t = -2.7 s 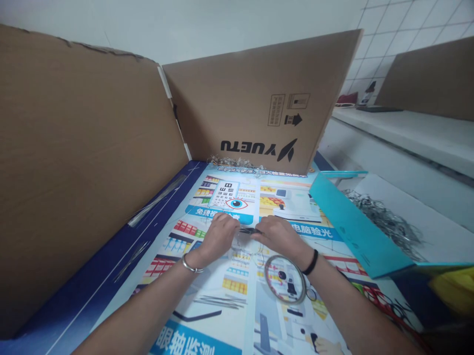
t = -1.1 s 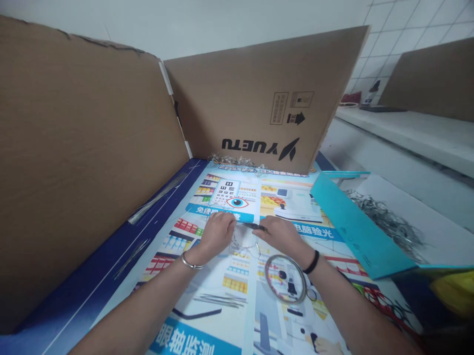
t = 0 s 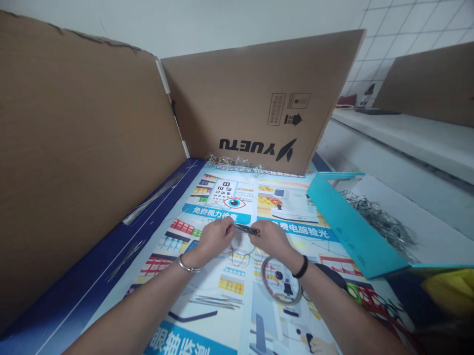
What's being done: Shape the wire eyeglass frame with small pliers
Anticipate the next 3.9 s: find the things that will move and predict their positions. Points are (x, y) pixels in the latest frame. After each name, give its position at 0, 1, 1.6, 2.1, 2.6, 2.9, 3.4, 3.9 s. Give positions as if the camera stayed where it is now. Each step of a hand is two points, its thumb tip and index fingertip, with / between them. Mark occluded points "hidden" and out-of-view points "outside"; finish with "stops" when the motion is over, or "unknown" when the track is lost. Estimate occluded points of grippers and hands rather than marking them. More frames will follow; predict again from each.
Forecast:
small pliers: (252, 231) (253, 231) (253, 232) (256, 230) (259, 230) (259, 225) (258, 230) (260, 225)
right hand: (255, 234)/(255, 239) (254, 235)/(255, 239) (254, 236)/(256, 240) (255, 236)/(257, 239) (262, 236)/(263, 237) (263, 231)/(260, 230) (261, 235)/(260, 238) (258, 230)/(261, 226)

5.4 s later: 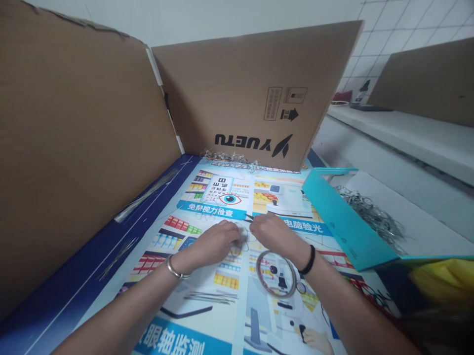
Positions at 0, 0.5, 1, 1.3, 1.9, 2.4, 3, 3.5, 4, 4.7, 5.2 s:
left hand: (233, 241)/(241, 248) (234, 240)/(241, 250) (233, 240)/(241, 251) (225, 225)/(232, 229) (230, 223)/(231, 228) (234, 222)/(233, 229) (235, 224)/(236, 231) (238, 223)/(233, 233) (233, 219)/(234, 227) (232, 217)/(232, 226) (236, 221)/(238, 225)
right hand: (258, 231)/(259, 236) (252, 225)/(251, 226) (253, 227)/(250, 228) (252, 228)/(249, 229) (252, 229)/(249, 230) (251, 228)/(243, 228) (251, 229)/(242, 230) (246, 225)/(243, 228) (242, 226)/(243, 221) (241, 223)/(242, 233) (242, 224)/(243, 234)

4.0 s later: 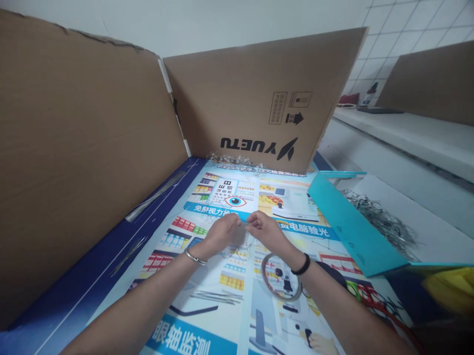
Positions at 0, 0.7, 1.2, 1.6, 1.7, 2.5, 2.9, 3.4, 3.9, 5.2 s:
small pliers: (259, 222) (259, 222) (259, 222) (259, 222) (259, 222) (259, 222) (258, 228) (258, 220) (256, 229) (255, 232)
left hand: (238, 221)/(239, 229) (238, 219)/(237, 227) (242, 223)/(244, 226) (244, 227)/(246, 229) (244, 229)/(247, 230) (237, 222)/(238, 225) (237, 224)/(237, 227) stops
right hand: (247, 228)/(248, 223) (246, 225)/(247, 235) (248, 225)/(248, 236) (248, 227)/(249, 237) (248, 228)/(249, 237) (268, 240)/(267, 221) (270, 235)/(265, 231) (268, 227)/(264, 223) (259, 235)/(259, 229) (258, 237)/(256, 233)

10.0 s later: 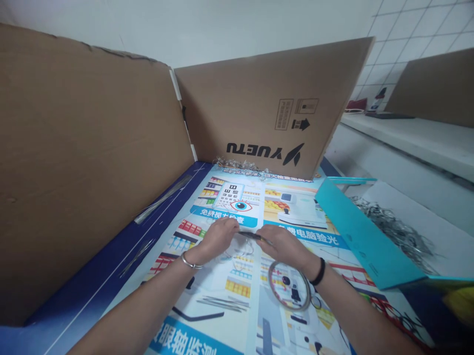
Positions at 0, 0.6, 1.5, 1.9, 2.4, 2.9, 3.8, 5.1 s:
left hand: (236, 228)/(237, 233) (236, 226)/(238, 229) (236, 223)/(238, 225) (235, 221)/(235, 227) (240, 225)/(240, 224) (239, 225)/(244, 225) (238, 219)/(240, 222) (233, 219)/(235, 226)
right hand: (260, 242)/(256, 240) (263, 238)/(259, 232) stops

